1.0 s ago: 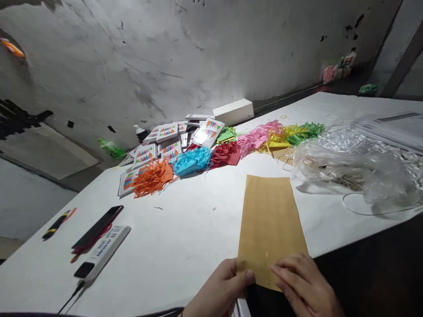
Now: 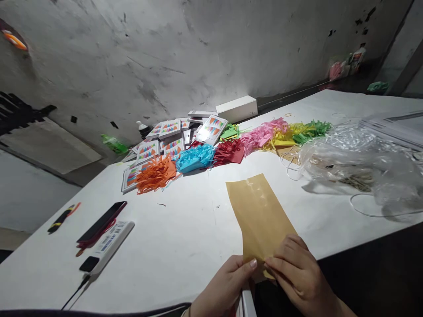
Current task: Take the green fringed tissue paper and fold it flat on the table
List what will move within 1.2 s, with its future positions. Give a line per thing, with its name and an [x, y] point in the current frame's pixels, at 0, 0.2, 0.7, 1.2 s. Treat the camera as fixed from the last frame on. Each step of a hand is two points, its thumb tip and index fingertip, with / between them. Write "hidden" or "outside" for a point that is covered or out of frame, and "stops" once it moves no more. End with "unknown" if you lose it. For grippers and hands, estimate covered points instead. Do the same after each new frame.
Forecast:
flat white box with colorful print: [247, 304] [248, 305] [244, 306] outside
left hand: [261, 261]/[266, 277] [260, 262]/[265, 278] [251, 249]/[263, 255] outside/[247, 304]

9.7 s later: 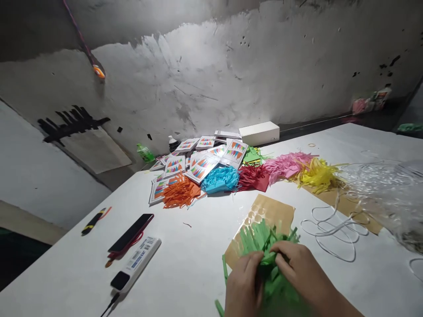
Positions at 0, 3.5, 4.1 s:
stack of green fringed tissue paper: [268, 264] [356, 168] [356, 168]
left hand: [256, 275]/[267, 252] outside/[327, 311] [280, 313]/outside

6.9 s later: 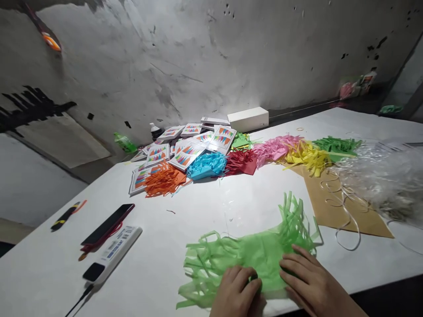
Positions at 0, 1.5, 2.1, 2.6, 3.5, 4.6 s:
left hand: [256, 292]/[263, 286] [243, 250]/[246, 258] [250, 276]/[256, 280] [239, 265]/[242, 274] [249, 274]/[250, 280] [248, 271]/[250, 281]

